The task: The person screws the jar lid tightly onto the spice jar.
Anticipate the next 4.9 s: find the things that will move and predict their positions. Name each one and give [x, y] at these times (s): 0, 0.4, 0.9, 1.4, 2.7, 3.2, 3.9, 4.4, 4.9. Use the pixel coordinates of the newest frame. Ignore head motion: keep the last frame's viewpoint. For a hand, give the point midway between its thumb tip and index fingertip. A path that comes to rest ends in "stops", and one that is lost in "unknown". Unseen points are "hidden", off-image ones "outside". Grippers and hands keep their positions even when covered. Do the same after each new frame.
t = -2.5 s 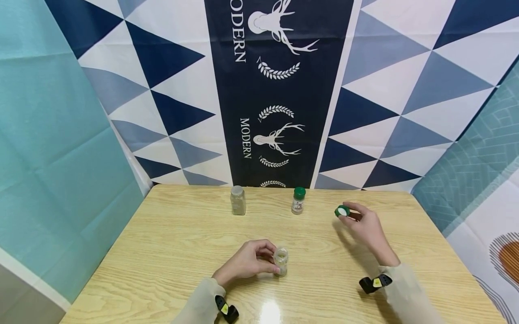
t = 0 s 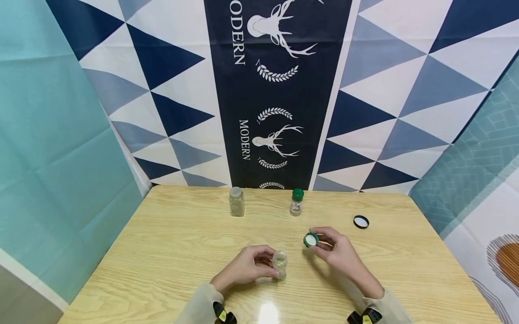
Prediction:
green jar lid: [311, 239] [306, 243] [299, 250] [296, 255] [295, 253] [292, 255] stops
right hand: [319, 239] [314, 244] [306, 251] [301, 256] [299, 253] [297, 257] stops

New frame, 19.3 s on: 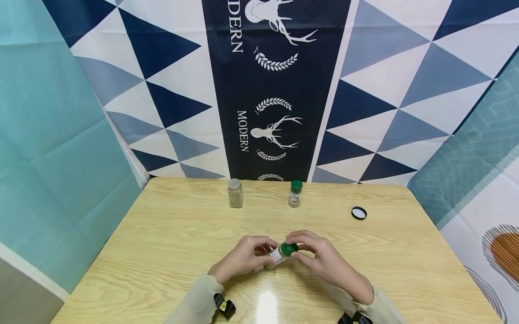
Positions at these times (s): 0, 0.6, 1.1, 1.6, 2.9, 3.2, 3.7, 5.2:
green jar lid: [289, 248] [285, 245] [280, 239] [277, 235] [273, 223] [273, 220] [270, 214] [268, 200]
round clear spice jar: [277, 257] [275, 256] [276, 254] [276, 249] [272, 236] [271, 233] [269, 227] [267, 212]
left hand: [287, 255] [286, 254] [285, 250] [284, 244] [277, 231] [276, 227] [274, 221] [271, 207]
right hand: [296, 250] [296, 244] [291, 240] [290, 237] [286, 229] [286, 227] [284, 220] [281, 207]

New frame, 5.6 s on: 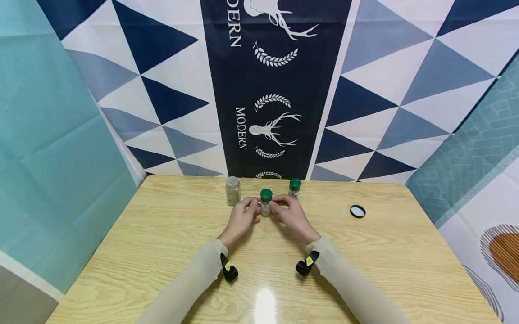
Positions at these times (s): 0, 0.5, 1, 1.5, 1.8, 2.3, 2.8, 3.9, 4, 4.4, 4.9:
left hand: [267, 200] [265, 195] [264, 193] [262, 205] [253, 210] [230, 200] [219, 179] [226, 178] [228, 180] [236, 190] [237, 195]
right hand: [279, 201] [278, 195] [280, 190] [281, 196] [277, 190] [265, 185] [248, 188] [246, 187] [247, 188] [246, 192] [248, 196]

